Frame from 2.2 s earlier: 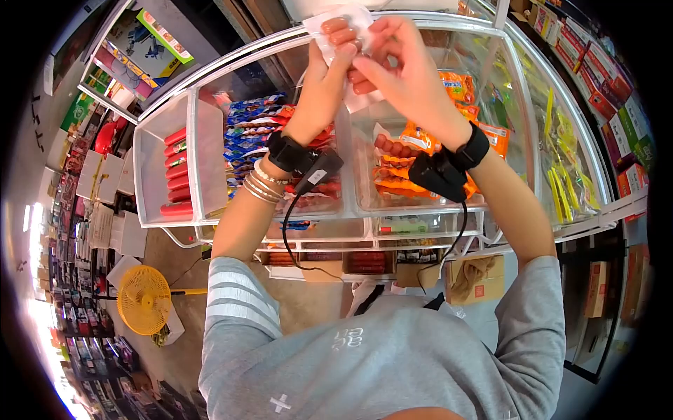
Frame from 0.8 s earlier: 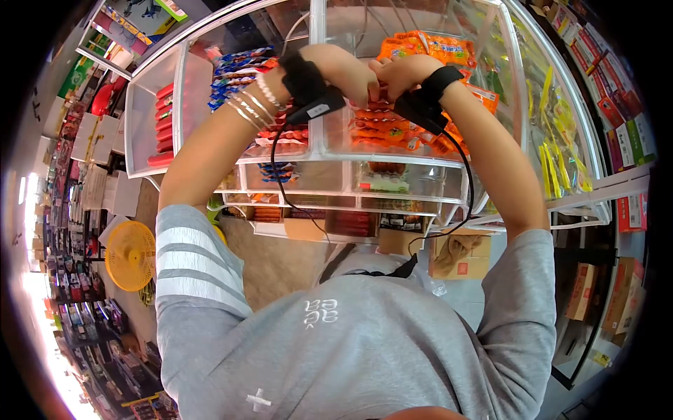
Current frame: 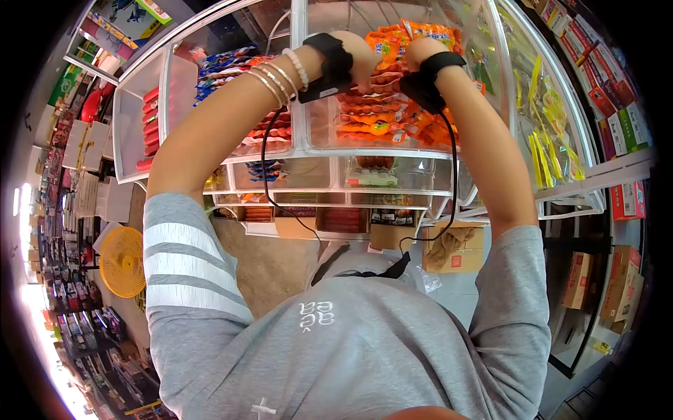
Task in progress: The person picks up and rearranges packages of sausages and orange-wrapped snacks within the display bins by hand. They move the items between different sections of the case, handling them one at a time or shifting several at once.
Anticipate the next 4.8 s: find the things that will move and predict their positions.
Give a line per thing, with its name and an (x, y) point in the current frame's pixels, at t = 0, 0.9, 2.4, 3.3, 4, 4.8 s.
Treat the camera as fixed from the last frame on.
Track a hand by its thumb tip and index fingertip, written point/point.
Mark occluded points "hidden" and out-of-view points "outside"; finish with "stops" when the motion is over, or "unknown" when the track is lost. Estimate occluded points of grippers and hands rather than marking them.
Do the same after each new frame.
orange sausage snack pack: (419, 40) (411, 13) (362, 7) (336, 11) (368, 49) (369, 65)
orange sausage snack pack: (386, 44) (374, 47) outside (331, 6) (368, 40) (374, 51)
left hand: (363, 88)/(372, 59) (363, 72)/(364, 58) (341, 8)/outside outside (358, 54)/(360, 48) (351, 48)/(349, 46)
right hand: (413, 65)/(413, 59) outside outside (362, 5)/outside (368, 45)/(378, 36) (414, 50)/(405, 38)

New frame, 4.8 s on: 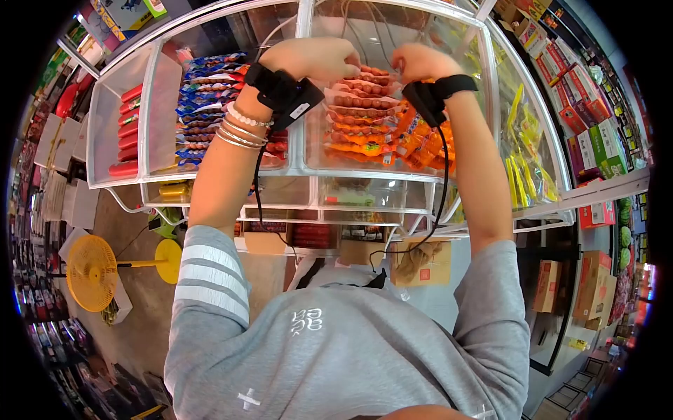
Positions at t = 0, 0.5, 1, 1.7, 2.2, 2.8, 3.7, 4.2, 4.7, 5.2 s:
orange sausage snack pack: (408, 124) (417, 118) (421, 112) (417, 106) (415, 114) (354, 63) (352, 66) (345, 66) (345, 66) (356, 63)
left hand: (354, 68)/(349, 65) (366, 66)/(364, 61) (380, 71)/(381, 66) (348, 114)/(352, 109) (352, 114)/(355, 108) (349, 115)/(350, 110) stops
right hand: (405, 73)/(397, 61) (437, 148)/(410, 121) (437, 135)/(417, 116) (428, 137)/(415, 116) (438, 123)/(431, 110) (363, 63)/(360, 55) (343, 80)/(355, 55) (336, 80)/(338, 48) (335, 81)/(337, 59) (424, 82)/(420, 55)

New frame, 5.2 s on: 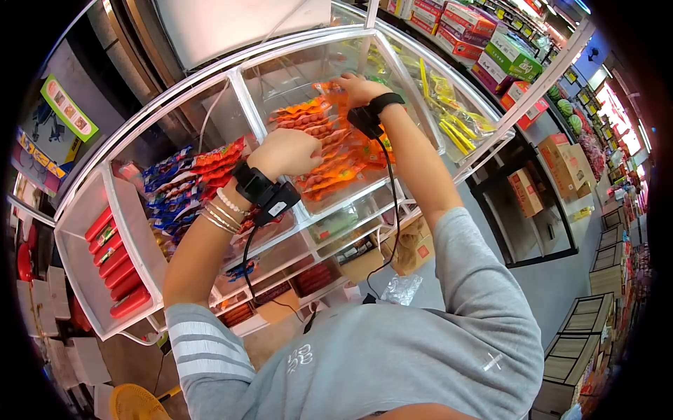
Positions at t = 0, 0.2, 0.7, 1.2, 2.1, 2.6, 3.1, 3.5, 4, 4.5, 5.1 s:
orange sausage snack pack: (336, 93) (333, 93) (285, 114) (296, 105) stops
orange sausage snack pack: hidden hidden hidden (331, 99) (307, 67) (303, 60) (321, 79) (305, 78) (285, 98) (291, 97) (291, 97)
right hand: (348, 100)/(334, 80) (332, 97)/(330, 80) (282, 116)/(269, 111) (319, 96)/(331, 89) (316, 66)/(315, 58) (320, 52)/(311, 48) (311, 73)/(314, 70) (315, 80)/(304, 66) (307, 96)/(293, 90) (355, 118)/(355, 104) (394, 128)/(356, 126)

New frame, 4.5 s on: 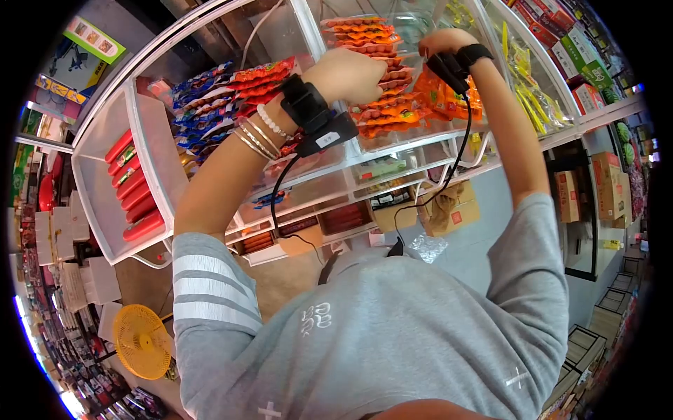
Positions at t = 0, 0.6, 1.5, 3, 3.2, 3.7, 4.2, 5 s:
bunch of orange sausage packs: (444, 89) (444, 89) (447, 92) outside outside outside (492, 6) outside
left hand: (378, 84)/(364, 77) (371, 82)/(362, 82) (391, 77)/(398, 53) outside outside (470, 74)/(439, 67) (457, 65)/(445, 66) (469, 115)/(458, 104)
right hand: (425, 59)/(427, 45) (467, 81)/(428, 66) (475, 104)/(449, 74) outside outside outside outside outside

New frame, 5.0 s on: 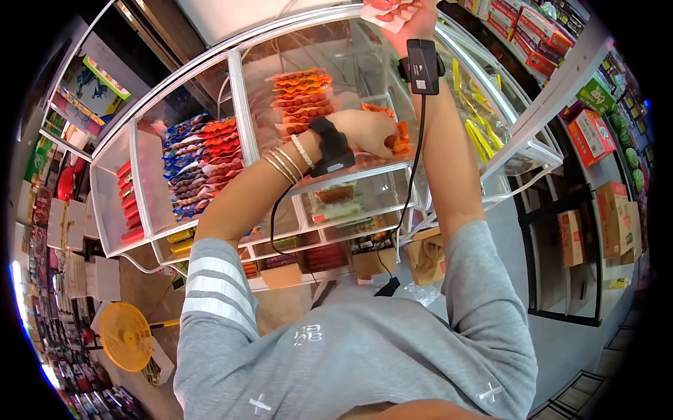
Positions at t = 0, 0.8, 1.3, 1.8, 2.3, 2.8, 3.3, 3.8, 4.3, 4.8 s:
bunch of orange sausage packs: (391, 12) (330, 30) (339, 29) (381, 16) (383, 9) (400, 0) (353, 28) (397, 6) (390, 10) (356, 22)
orange sausage snack pack: (395, 139) (318, 25) (331, 13) (379, 10) (382, 1) outside hidden hidden hidden hidden
orange sausage snack pack: (376, 112) (376, 112) (376, 112) (376, 112) (384, 119) (314, 11) (345, 25) outside outside (357, 10)
orange sausage snack pack: (378, 138) (378, 138) (378, 138) (378, 138) (378, 138) (378, 138) (378, 138) (378, 138) (376, 132) (279, 23)
left hand: (392, 155)/(388, 146) (298, 15)/(298, 17) (288, 14)/(283, 16) (360, 134)/(356, 121) (372, 134)/(375, 120) (300, 20)/(290, 23) (332, 27)/(322, 24) (360, 58)/(353, 43) (365, 129)/(370, 104) (294, 11)/(281, 15)
right hand: outside/(418, 4) (327, 1)/(322, 11) outside outside outside outside (341, 2)/(323, 10) outside outside outside

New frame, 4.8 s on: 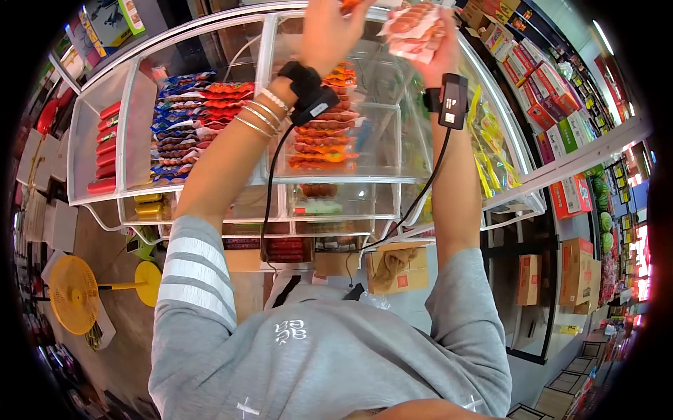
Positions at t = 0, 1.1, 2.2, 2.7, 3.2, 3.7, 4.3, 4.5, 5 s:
bunch of orange sausage packs: (414, 34) (404, 32) (383, 30) (392, 78) (407, 92) (409, 92) (380, 145) (386, 148) (376, 148)
orange sausage snack pack: (350, 5) (387, 23) hidden hidden hidden hidden hidden hidden hidden
left hand: (367, 0)/outside (408, 40)/(401, 4) (392, 22)/(387, 9) (415, 51)/(397, 65) (410, 49)/(432, 75) (404, 37)/(427, 66) (407, 91)/(403, 93) (366, 126)/(359, 121) (366, 125)/(372, 123)
right hand: (432, 5)/(418, 7) (439, 7)/outside (409, 7)/outside (405, 42)/(374, 50) (403, 73)/(398, 79) (401, 84)/(408, 73) (402, 156)/(386, 119) (410, 159)/(397, 117) (397, 168)/(398, 169)

